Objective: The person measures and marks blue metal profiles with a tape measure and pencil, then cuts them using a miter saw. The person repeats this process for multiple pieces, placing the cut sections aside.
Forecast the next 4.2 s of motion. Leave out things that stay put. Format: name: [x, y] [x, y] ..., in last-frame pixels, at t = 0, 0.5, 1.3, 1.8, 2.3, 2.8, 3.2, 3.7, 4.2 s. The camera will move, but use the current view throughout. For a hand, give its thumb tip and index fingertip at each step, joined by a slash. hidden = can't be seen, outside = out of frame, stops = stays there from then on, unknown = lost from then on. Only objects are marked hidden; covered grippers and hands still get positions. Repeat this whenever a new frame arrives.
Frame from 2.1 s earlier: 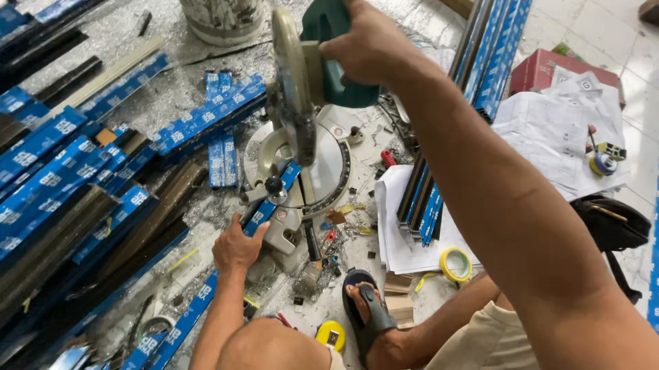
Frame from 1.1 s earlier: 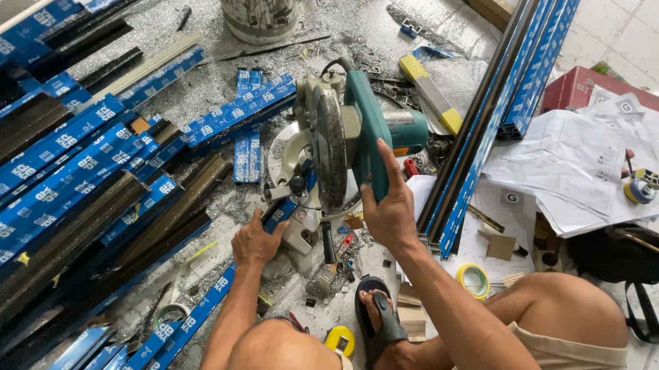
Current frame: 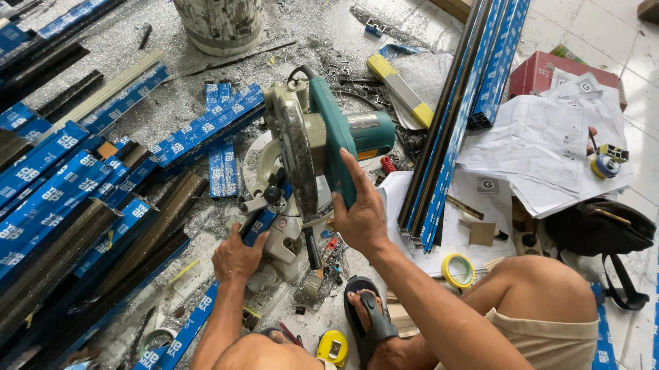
teal and gray miter saw: [321, 142] [320, 142] [317, 149] [316, 151] [314, 152] [312, 151] [297, 102] [290, 90] [290, 98]
right hand: [337, 195]/[344, 148] [338, 195]/[345, 150] [335, 206]/[344, 172] [336, 210]/[343, 179] [335, 213]/[342, 185] [332, 213]/[342, 183] [316, 80]/outside [311, 38]/outside [303, 82]/outside

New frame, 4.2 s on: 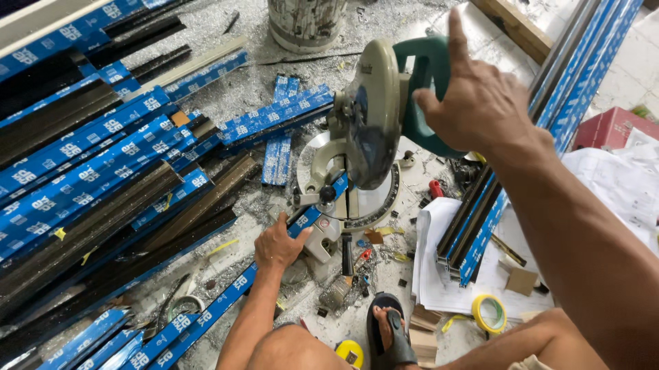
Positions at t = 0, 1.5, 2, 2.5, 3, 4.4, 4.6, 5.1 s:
teal and gray miter saw: [393, 108] [380, 99] [381, 109] [374, 152] [373, 156] [394, 106] [390, 110] [395, 106]
long blue and black metal profile: [252, 271] [255, 267] [255, 270] [253, 272] [242, 284] [250, 276] stops
left hand: [309, 228]/[282, 212] [309, 225]/[286, 211] [308, 229]/[284, 212] [305, 231]/[287, 218] [305, 234]/[290, 223] [308, 229]/[284, 215] [308, 229]/[282, 213] [306, 231]/[284, 222]
right hand: [412, 95]/[452, 12] outside [417, 86]/[439, 14] [400, 176]/[429, 110] [398, 203]/[426, 158] [422, 97]/[448, 18] [432, 107]/[450, 17] [315, 220]/[304, 195]

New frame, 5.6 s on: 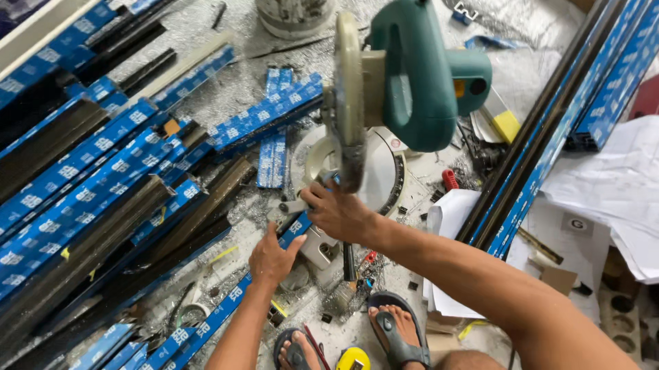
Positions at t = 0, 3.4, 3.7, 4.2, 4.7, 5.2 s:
long blue and black metal profile: [250, 277] [301, 259] [284, 276] [281, 275] [270, 286] [292, 261]
red pencil: [316, 347] [316, 347] [316, 347] [316, 347] [336, 364] outside
left hand: [303, 233]/[271, 225] [301, 336]/[296, 347] [226, 366]/[207, 337] [244, 332]/[241, 303] [244, 329]/[217, 329] [249, 324]/[223, 319]
right hand: [311, 216]/[317, 218] [391, 175]/[381, 151] [388, 209]/[385, 199] [340, 360]/[330, 352] [327, 350]/[324, 347] outside/[340, 356]

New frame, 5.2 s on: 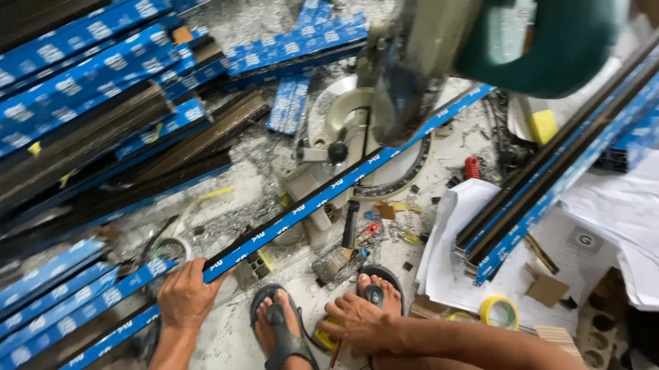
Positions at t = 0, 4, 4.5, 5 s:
long blue and black metal profile: [288, 219] [435, 115] stops
yellow tape measure: [327, 334] [449, 157] [442, 156] [442, 150]
red pencil: [336, 353] [490, 137] [517, 113] [509, 111]
right hand: [355, 349]/[321, 323] [469, 144]/[464, 150] [499, 117]/[494, 115] [494, 113]/[490, 111]

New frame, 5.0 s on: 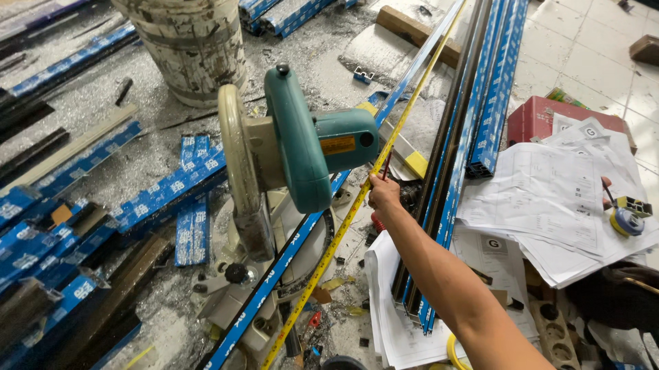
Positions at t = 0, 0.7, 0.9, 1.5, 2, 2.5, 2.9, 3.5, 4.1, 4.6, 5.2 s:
long blue and black metal profile: [324, 200] outside outside outside outside outside outside outside outside outside [236, 326]
yellow tape measure: [350, 218] outside outside outside outside outside outside outside outside outside outside
red pencil: [386, 168] [359, 214] [346, 244] [262, 328] [251, 333] [252, 332] [249, 333] [250, 334] [251, 332] [251, 333] hidden
left hand: [216, 349]/[193, 330] outside outside outside outside outside outside outside outside outside outside
right hand: [374, 175]/[371, 174] [347, 217]/[334, 220] [332, 239]/[312, 261] [234, 357]/[228, 355] [230, 361]/[226, 359] [232, 356]/[228, 356] [230, 359]/[226, 358] [229, 358]/[225, 358] [228, 362]/[225, 360] [227, 363]/[224, 363] [341, 247]/[339, 252]

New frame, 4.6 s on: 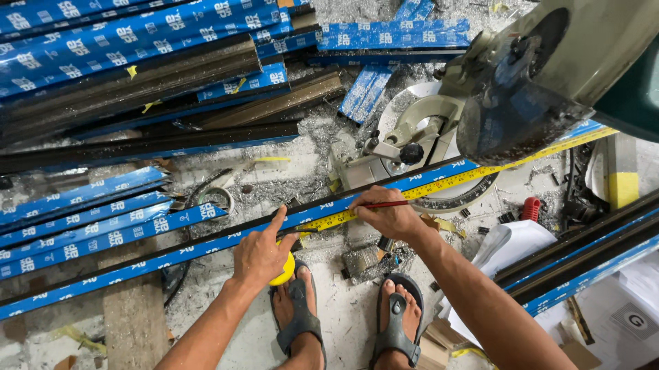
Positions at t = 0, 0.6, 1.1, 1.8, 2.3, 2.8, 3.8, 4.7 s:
long blue and black metal profile: [299, 216] [380, 191] [380, 191] [380, 191] [315, 210] [311, 214] [327, 200] [339, 178]
yellow tape measure: [281, 268] [266, 303] [315, 299] [332, 303] [342, 321] stops
red pencil: [382, 205] hidden hidden [377, 291] [361, 328] [365, 325] [365, 322] [359, 302]
left hand: [294, 235]/[284, 208] [302, 274]/[304, 280] [346, 271]/[337, 279] [356, 270]/[349, 265] [315, 214]/[300, 205] [300, 204]/[289, 215] [366, 202]/[334, 176] [371, 185]/[343, 153]
right hand: [351, 211]/[346, 209] [504, 199]/[498, 202] [482, 221]/[475, 215] [360, 300]/[357, 289] [348, 326]/[344, 303] [355, 317]/[348, 297] [359, 315]/[350, 296] [411, 303]/[398, 277]

